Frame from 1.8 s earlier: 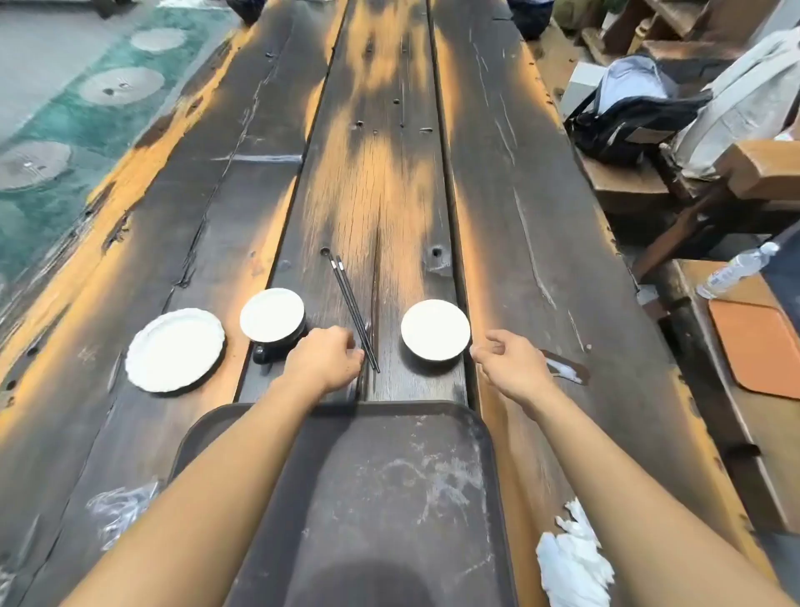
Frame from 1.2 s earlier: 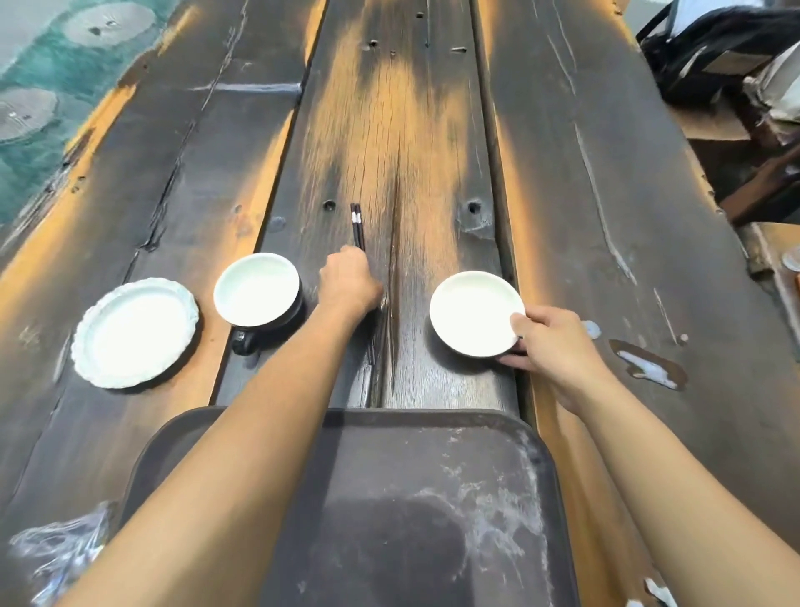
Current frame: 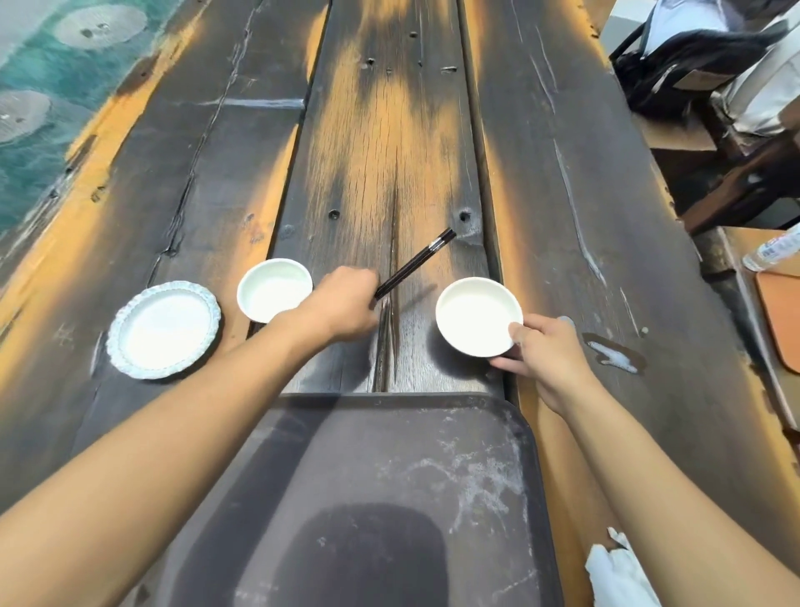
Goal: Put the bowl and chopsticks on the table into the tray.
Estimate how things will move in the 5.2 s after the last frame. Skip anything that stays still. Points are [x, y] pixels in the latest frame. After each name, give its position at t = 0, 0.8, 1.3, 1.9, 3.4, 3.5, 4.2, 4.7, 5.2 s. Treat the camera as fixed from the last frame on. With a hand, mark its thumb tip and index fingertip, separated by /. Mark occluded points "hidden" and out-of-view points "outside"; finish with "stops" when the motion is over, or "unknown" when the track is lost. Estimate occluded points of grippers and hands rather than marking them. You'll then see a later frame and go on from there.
pair of black chopsticks: [382, 290] [339, 438] [336, 447] [343, 416] [331, 415] stops
small white bowl: [479, 318] [478, 437] [476, 439] [485, 428] stops
white scalloped saucer: [164, 329] [164, 329] [164, 329] [164, 329] [164, 329] [164, 329] [166, 329] [139, 352] [165, 451]
black cup with white interior: [274, 293] [274, 293] [274, 293] [274, 293] [274, 293] [274, 293] [276, 294] [266, 314] [247, 405]
left hand: [366, 303]/[369, 300] [309, 444]/[328, 428] [327, 457]/[327, 450] [319, 436]/[323, 431] [137, 376]/[133, 357] [120, 369]/[101, 349] [129, 358]/[138, 366] [90, 383]/[101, 387] [105, 483]/[110, 484]
right hand: [514, 326]/[506, 320] [518, 455]/[507, 436] [515, 455]/[505, 433] [521, 448]/[514, 429] [308, 317]/[331, 288] [288, 307]/[325, 276] [289, 313]/[312, 287] [285, 341]/[304, 302] [272, 436]/[298, 380]

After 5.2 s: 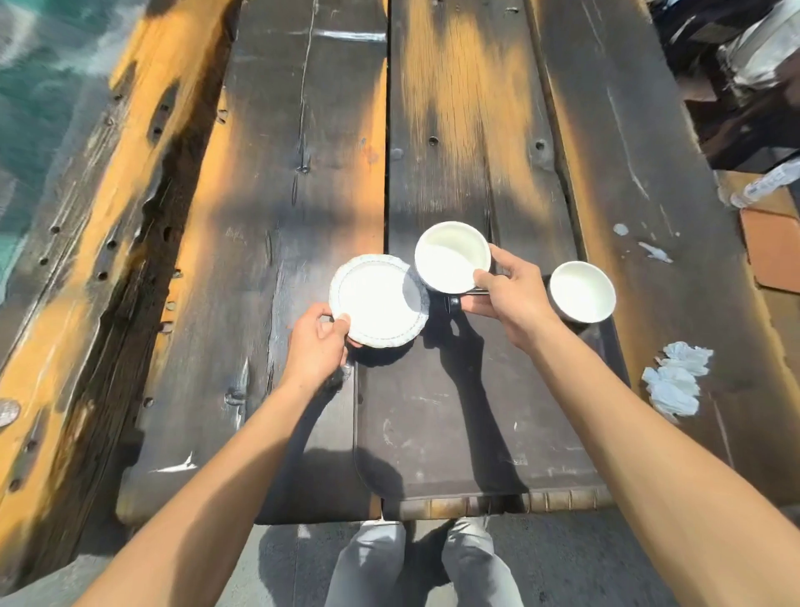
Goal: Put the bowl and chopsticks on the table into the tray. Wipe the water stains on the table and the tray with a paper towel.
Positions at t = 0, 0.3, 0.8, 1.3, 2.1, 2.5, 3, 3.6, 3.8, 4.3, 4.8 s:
white scalloped saucer: [379, 300] [404, 332] [409, 343] stops
black cup with white interior: [452, 260] [452, 294] [420, 330] [411, 332] stops
large crumpled white paper towel: [675, 379] [675, 379] [675, 379] [675, 379] [675, 379] [675, 379] [664, 366] [646, 362] [576, 367] [560, 374] [570, 379]
left hand: [344, 319]/[341, 323] [374, 351]/[372, 356] [388, 364]/[382, 373] [382, 370]/[375, 368] [390, 387]/[389, 393] [450, 426]/[453, 434] [493, 396]/[479, 363] [488, 397]/[477, 364] [488, 398]/[478, 363] [488, 397]/[480, 362] [497, 396]/[486, 363]
right hand: [475, 278]/[480, 246] [480, 309]/[483, 277] [449, 342]/[442, 311] [435, 344]/[439, 316] [441, 336]/[450, 318] [547, 359]/[537, 356] [647, 372]/[666, 343] [655, 344]/[666, 371] [586, 352]/[593, 364] [552, 378]/[557, 350] [552, 398]/[566, 344]

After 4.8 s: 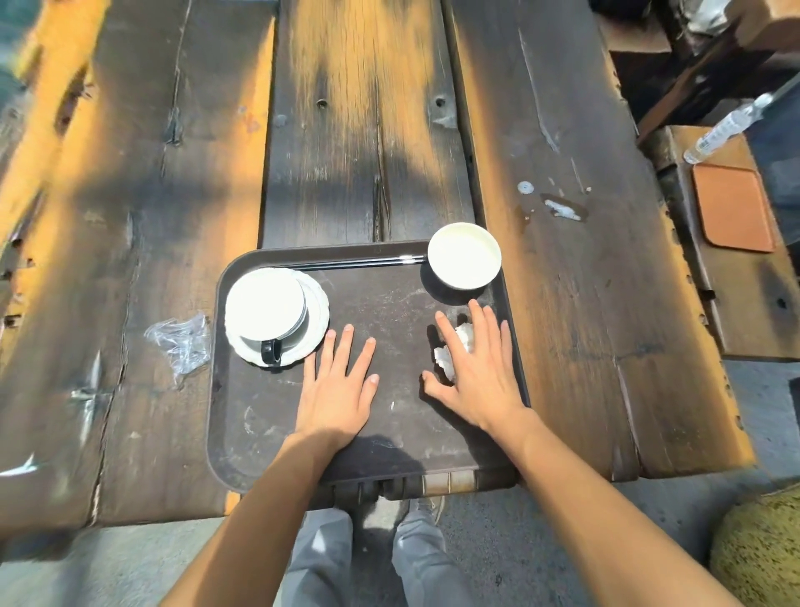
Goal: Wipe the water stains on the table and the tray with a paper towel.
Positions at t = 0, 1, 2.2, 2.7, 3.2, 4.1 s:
crumpled clear plastic wrapper: [180, 344] [175, 344] [258, 403] [244, 411] [252, 414] [252, 414]
left hand: [371, 375]/[366, 340] [142, 398]/[123, 368] [195, 407]/[185, 370] [194, 410]/[185, 372] [154, 370]/[162, 358] [425, 326]/[421, 322]
right hand: [426, 374]/[444, 314] [166, 381]/[157, 339] [250, 436]/[245, 417] [247, 435]/[243, 421] [290, 413]/[289, 407] [489, 332]/[485, 330]

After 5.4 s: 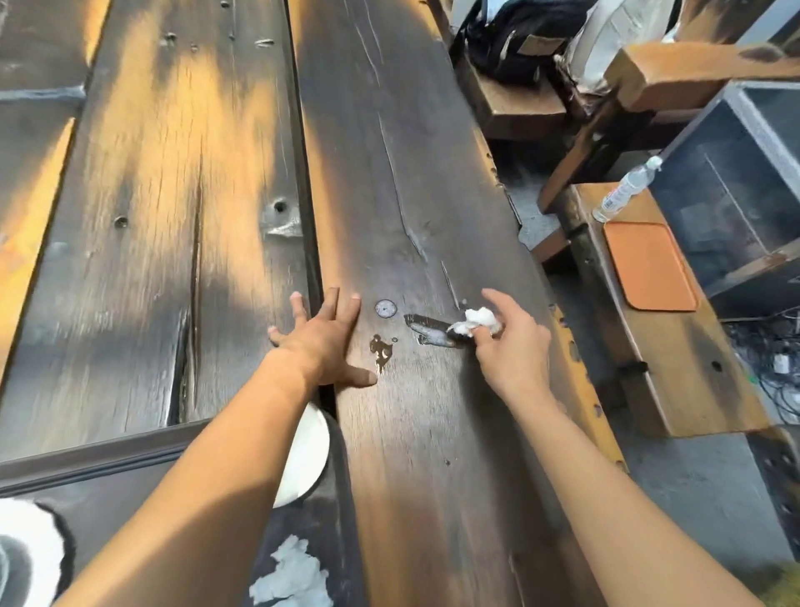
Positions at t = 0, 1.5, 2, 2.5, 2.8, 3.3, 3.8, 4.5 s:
small wad of white paper towel: [475, 323] [428, 307] [378, 351] [384, 370] [400, 297] [392, 344] [412, 434] [462, 408]
left hand: [378, 381]/[356, 293] [382, 417]/[355, 297] [373, 425]/[340, 296] [371, 422]/[336, 291] [371, 422]/[336, 292] [372, 423]/[337, 292] [372, 422]/[337, 291] [239, 377]/[232, 349]
right hand: [486, 327]/[480, 299] [430, 337]/[421, 326] [396, 359]/[380, 343] [400, 373]/[382, 361] [411, 306]/[399, 291] [408, 350]/[392, 332] [433, 430]/[410, 417] [472, 414]/[463, 404]

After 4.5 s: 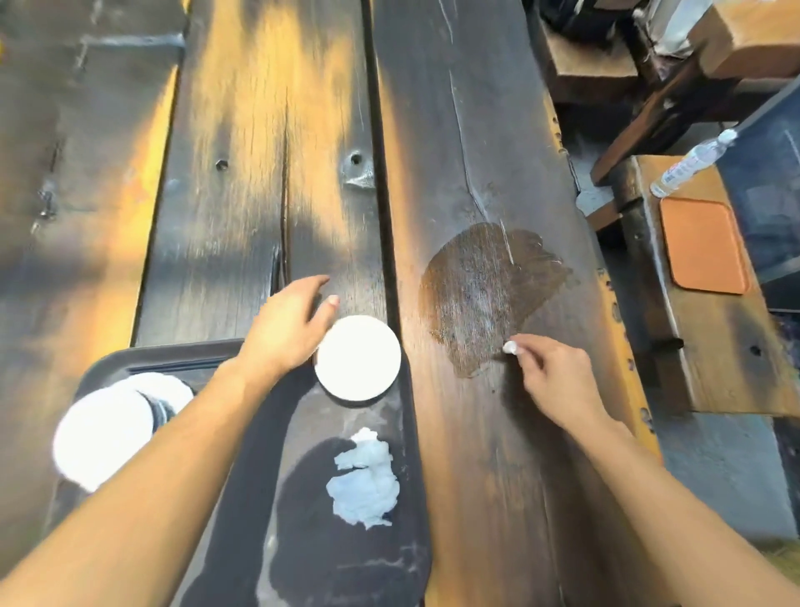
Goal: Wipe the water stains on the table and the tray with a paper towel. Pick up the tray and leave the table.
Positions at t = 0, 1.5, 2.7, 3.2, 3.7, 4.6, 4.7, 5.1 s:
dark brown plastic tray: [238, 482] [238, 482] [288, 451] [289, 451] [279, 459] [203, 549] [193, 570] outside
left hand: [333, 299]/[323, 277] [298, 484]/[284, 431] [55, 486]/[53, 509] [58, 468]/[48, 504] [32, 489]/[22, 531] outside outside outside
right hand: [519, 352]/[511, 344] [356, 498]/[356, 484] [406, 427]/[412, 433] [408, 418]/[414, 427] [400, 422]/[404, 433] [337, 586]/[348, 592] outside outside

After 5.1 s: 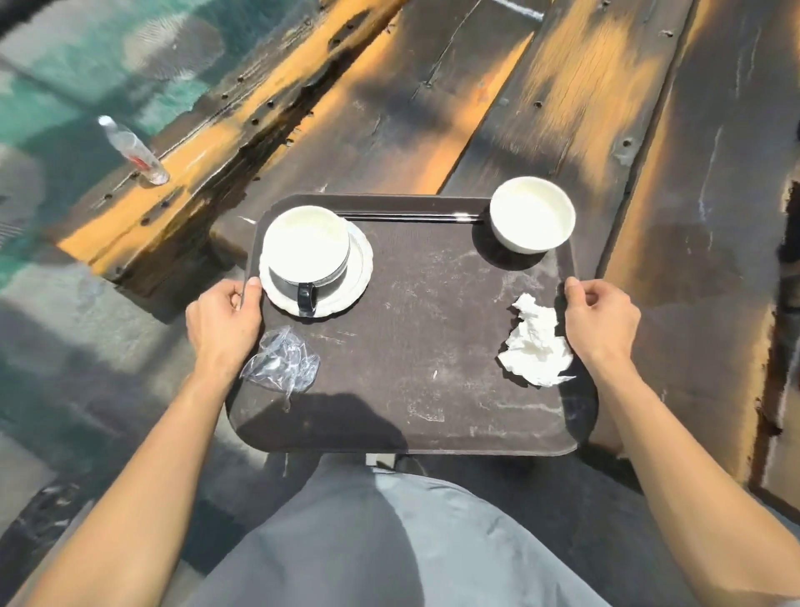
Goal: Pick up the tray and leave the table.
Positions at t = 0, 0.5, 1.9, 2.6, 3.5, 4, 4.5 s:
dark brown plastic tray: [412, 323] [312, 406] outside outside outside outside outside
left hand: [251, 278]/[245, 312] [90, 489]/[113, 526] outside outside outside outside outside
right hand: [576, 276]/[570, 291] [432, 273]/[438, 290] outside outside outside outside outside

